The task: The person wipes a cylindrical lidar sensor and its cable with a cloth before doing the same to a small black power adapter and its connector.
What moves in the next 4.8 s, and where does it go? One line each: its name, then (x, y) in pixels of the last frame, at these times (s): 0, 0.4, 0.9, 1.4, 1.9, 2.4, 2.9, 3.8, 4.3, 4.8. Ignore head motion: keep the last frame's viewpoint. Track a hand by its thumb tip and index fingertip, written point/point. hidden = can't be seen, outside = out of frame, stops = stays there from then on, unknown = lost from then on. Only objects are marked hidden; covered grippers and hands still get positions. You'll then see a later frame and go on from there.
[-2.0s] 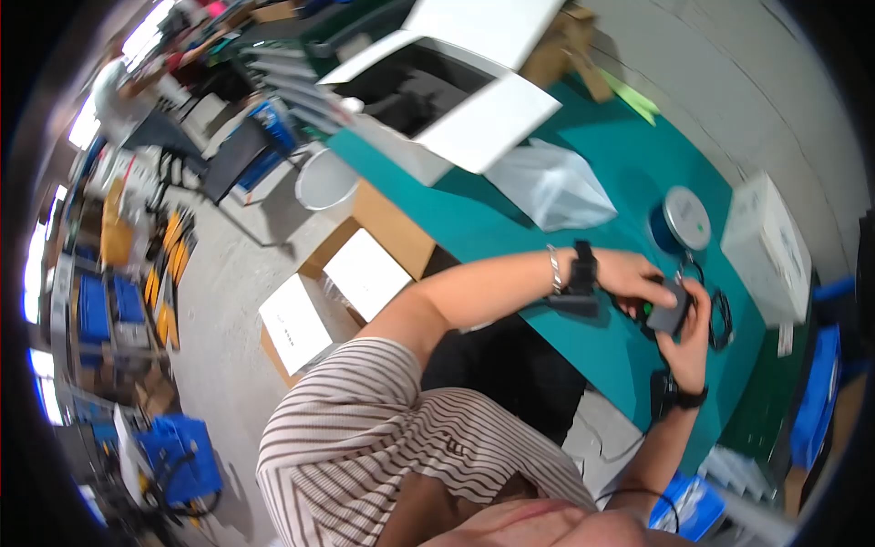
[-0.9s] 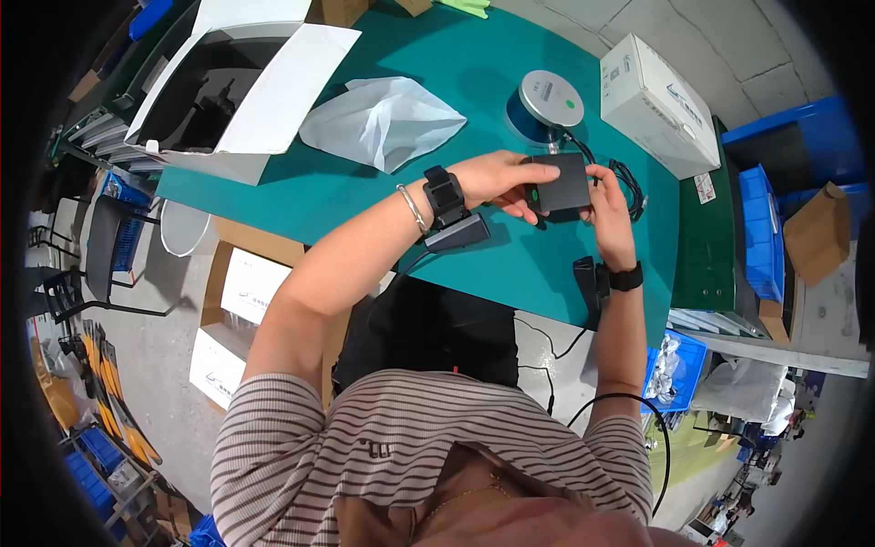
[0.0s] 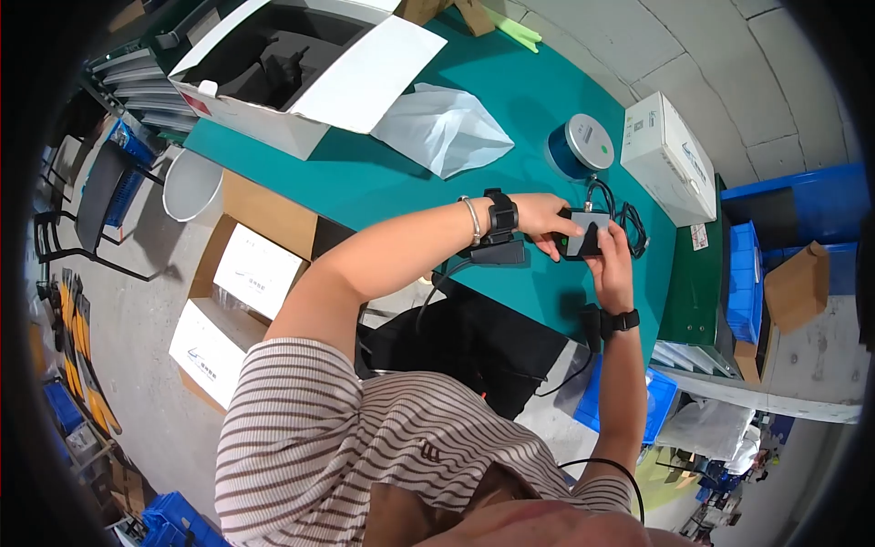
cylindrical lidar sensor with cable: (580, 146) (580, 146) (580, 146) (580, 146) (580, 146) (580, 146) (578, 148) (575, 165) stops
small black power adapter with connector: (587, 234) (637, 176) (581, 100) (578, 109) (569, 109) stops
translucent plastic bag: (443, 130) (443, 130) (443, 130) (443, 130) (443, 130) (443, 130) (443, 130) (443, 130) (443, 130) (443, 71)
left hand: (585, 230)/(564, 230) (601, 203)/(586, 215) (587, 188)/(576, 207) (585, 197)/(572, 210) (568, 170)/(562, 172) (581, 114)/(587, 126) (585, 120)/(572, 113) (574, 132)/(555, 129) (509, 163)/(506, 164) (487, 97)/(484, 83)
right hand: (602, 233)/(600, 220) (650, 180)/(661, 160) (594, 94)/(587, 101) (596, 104)/(591, 111) (625, 117)/(617, 110) (627, 222)/(644, 206) (607, 253)/(633, 224) (585, 201)/(628, 164) (574, 80)/(577, 72) (513, 53)/(523, 48)

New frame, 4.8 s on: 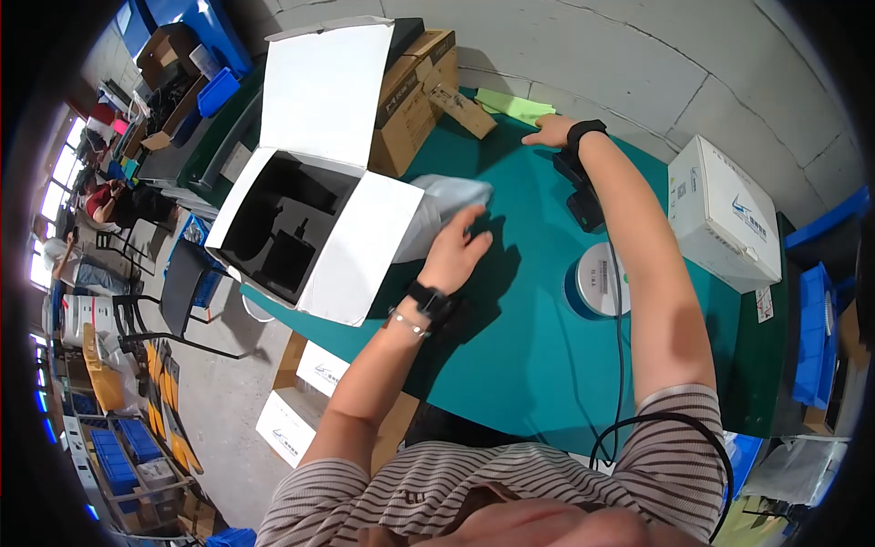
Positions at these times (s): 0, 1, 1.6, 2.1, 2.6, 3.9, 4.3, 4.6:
cylindrical lidar sensor with cable: (599, 282) (599, 282) (599, 282) (599, 282) (599, 282) (621, 306) (625, 314) (620, 317)
light green cloth: (517, 107) (528, 223) (524, 261) (629, 297) (620, 267) (593, 300) (623, 304) (615, 311)
left hand: (487, 234)/(484, 213) (483, 213)/(501, 201) (512, 236)/(515, 225) (618, 307)/(630, 297) (610, 264)/(620, 247) (607, 283)/(606, 271) (614, 319)/(616, 309) (615, 327)/(619, 315)
right hand: (524, 145)/(538, 130) (573, 236)/(534, 186) (657, 368)/(688, 330) (636, 353)/(669, 316) (638, 351)/(672, 319) (624, 336)/(650, 282) (630, 346)/(645, 289) (620, 349)/(630, 291)

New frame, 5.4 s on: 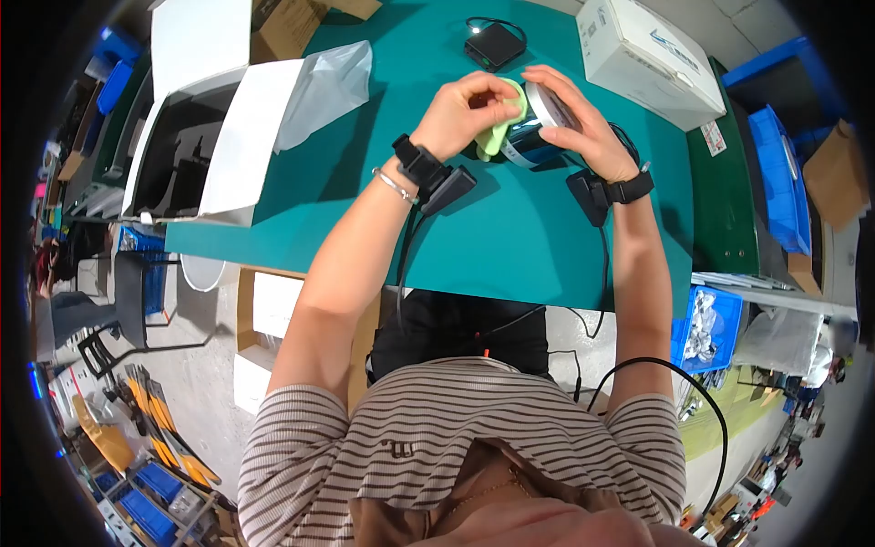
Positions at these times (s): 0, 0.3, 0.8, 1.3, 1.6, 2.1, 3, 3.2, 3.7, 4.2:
cylindrical lidar sensor with cable: (539, 129) (530, 133) (526, 142) (539, 121) (527, 126) (539, 122) (541, 122) (542, 123) (543, 124) (533, 147)
light green cloth: (500, 118) (484, 129) (483, 137) (488, 163) (475, 131) (470, 133) (522, 158) (508, 144) (509, 147) (489, 151)
left hand: (515, 111)/(513, 101) (503, 96)/(503, 94) (506, 102)/(503, 102) (515, 150)/(510, 141) (485, 102)/(481, 96) (471, 108)/(467, 102) (521, 157)/(509, 147) (506, 135)/(495, 128) (507, 139)/(491, 134) (492, 124)/(489, 123)
right hand: (547, 135)/(531, 82) (534, 156)/(520, 98) (534, 151)/(521, 103) (549, 111)/(536, 77) (535, 111)/(522, 78) (560, 110)/(548, 78) (563, 105)/(556, 75) (567, 107)/(558, 75) (556, 112)/(550, 79) (548, 153)/(535, 108)

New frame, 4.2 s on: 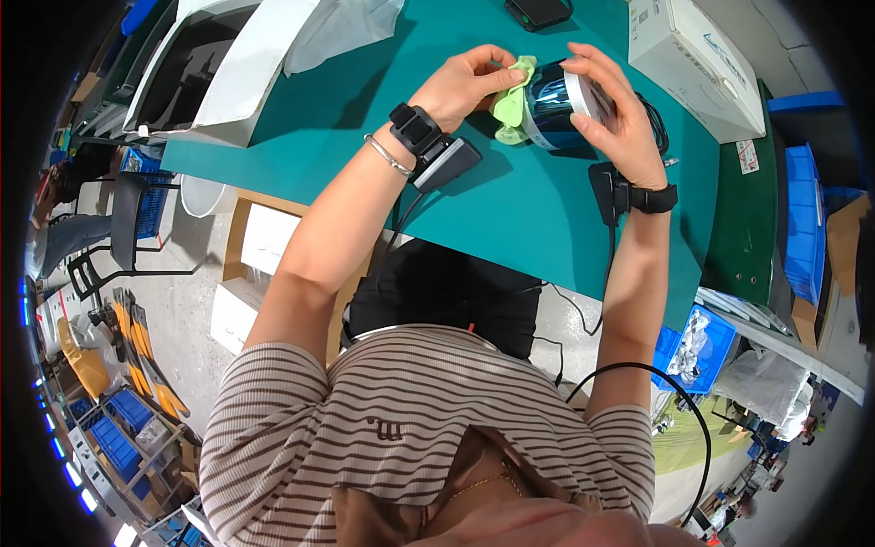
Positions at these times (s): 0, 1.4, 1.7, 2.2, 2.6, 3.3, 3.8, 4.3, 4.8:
cylindrical lidar sensor with cable: (562, 105) (572, 118) (568, 113) (560, 121) (541, 117) (560, 129) (566, 125) (564, 128) (562, 134)
light green cloth: (513, 103) (529, 110) (524, 102) (513, 107) (511, 89) (611, 103) (593, 147) (569, 168) (595, 138)
left hand: (522, 75)/(518, 75) (548, 93)/(547, 83) (540, 81)/(540, 75) (533, 77)/(531, 80) (525, 66)/(528, 69) (561, 114)/(567, 71) (556, 169)/(587, 102) (556, 169)/(594, 98) (544, 182)/(592, 107)
right hand: (578, 114)/(572, 64) (590, 110)/(574, 67) (586, 98)/(574, 59) (557, 126)/(557, 67) (515, 145)/(540, 56) (653, 120)/(651, 103) (588, 153)/(597, 140) (563, 175)/(578, 174) (589, 148)/(581, 132)

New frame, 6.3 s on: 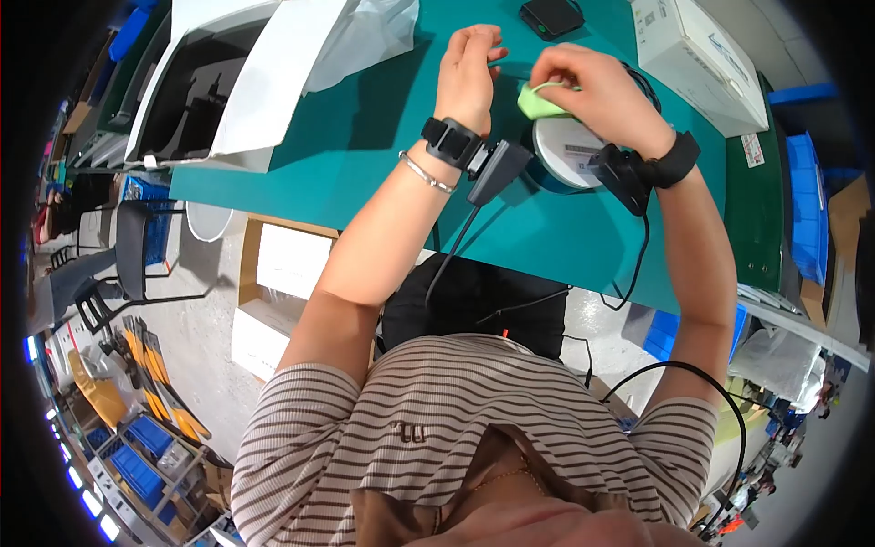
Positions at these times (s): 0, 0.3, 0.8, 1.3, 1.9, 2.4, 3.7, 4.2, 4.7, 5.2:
cylindrical lidar sensor with cable: (567, 150) (567, 150) (588, 150) (569, 146) (564, 140) (553, 137) (559, 112) (552, 107) (555, 110) (570, 117)
light green cloth: (541, 101) (532, 102) (621, 144) (614, 165) (595, 168) (613, 175) (605, 164) (598, 160) (620, 173) (680, 165)
left hand: (482, 31)/(496, 30) (467, 31)/(478, 27) (598, 171)/(596, 106) (551, 177)/(604, 117) (556, 182)/(602, 111) (546, 54)/(551, 52) (601, 108)/(573, 67) (598, 91)/(575, 62) (581, 104)/(573, 63) (578, 138)/(597, 76)
right hand: (550, 82)/(547, 78) (538, 95)/(540, 98) (621, 136)/(618, 131) (613, 184)/(613, 178) (582, 187)/(576, 176) (613, 173)/(609, 163) (610, 154)/(606, 138) (594, 149)/(593, 134) (629, 176)/(624, 166) (699, 157)/(696, 155)

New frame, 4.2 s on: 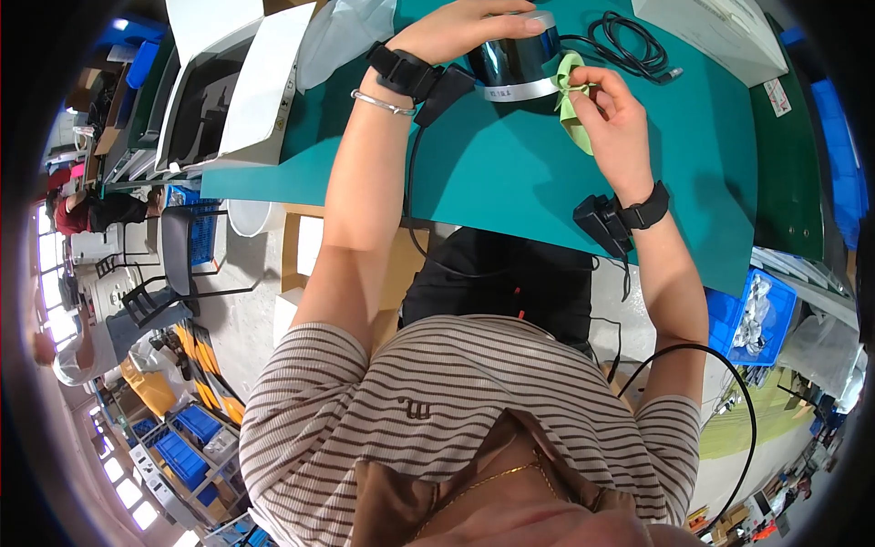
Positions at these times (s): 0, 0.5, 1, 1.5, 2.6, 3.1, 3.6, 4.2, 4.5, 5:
cylindrical lidar sensor with cable: (514, 57) (520, 61) (536, 65) (539, 60) (528, 61) stops
small black power adapter with connector: outside outside outside outside outside outside (659, 1) (622, 16) (605, 18) (639, 19)
light green cloth: (573, 103) (596, 111) (680, 102) outside outside stops
left hand: (546, 28)/(536, 11) (539, 47)/(534, 13) (551, 85)/(555, 17) (547, 92)/(551, 26) (559, 85)/(540, 19) outside outside (541, 5)/outside (540, 6)/(560, 4) outside
right hand: (575, 95)/(570, 80) (621, 120)/(613, 110) (710, 99)/(708, 97) outside outside (730, 4)/outside (718, 42)/outside (608, 58)/outside (603, 72)/outside (652, 44)/(648, 9)

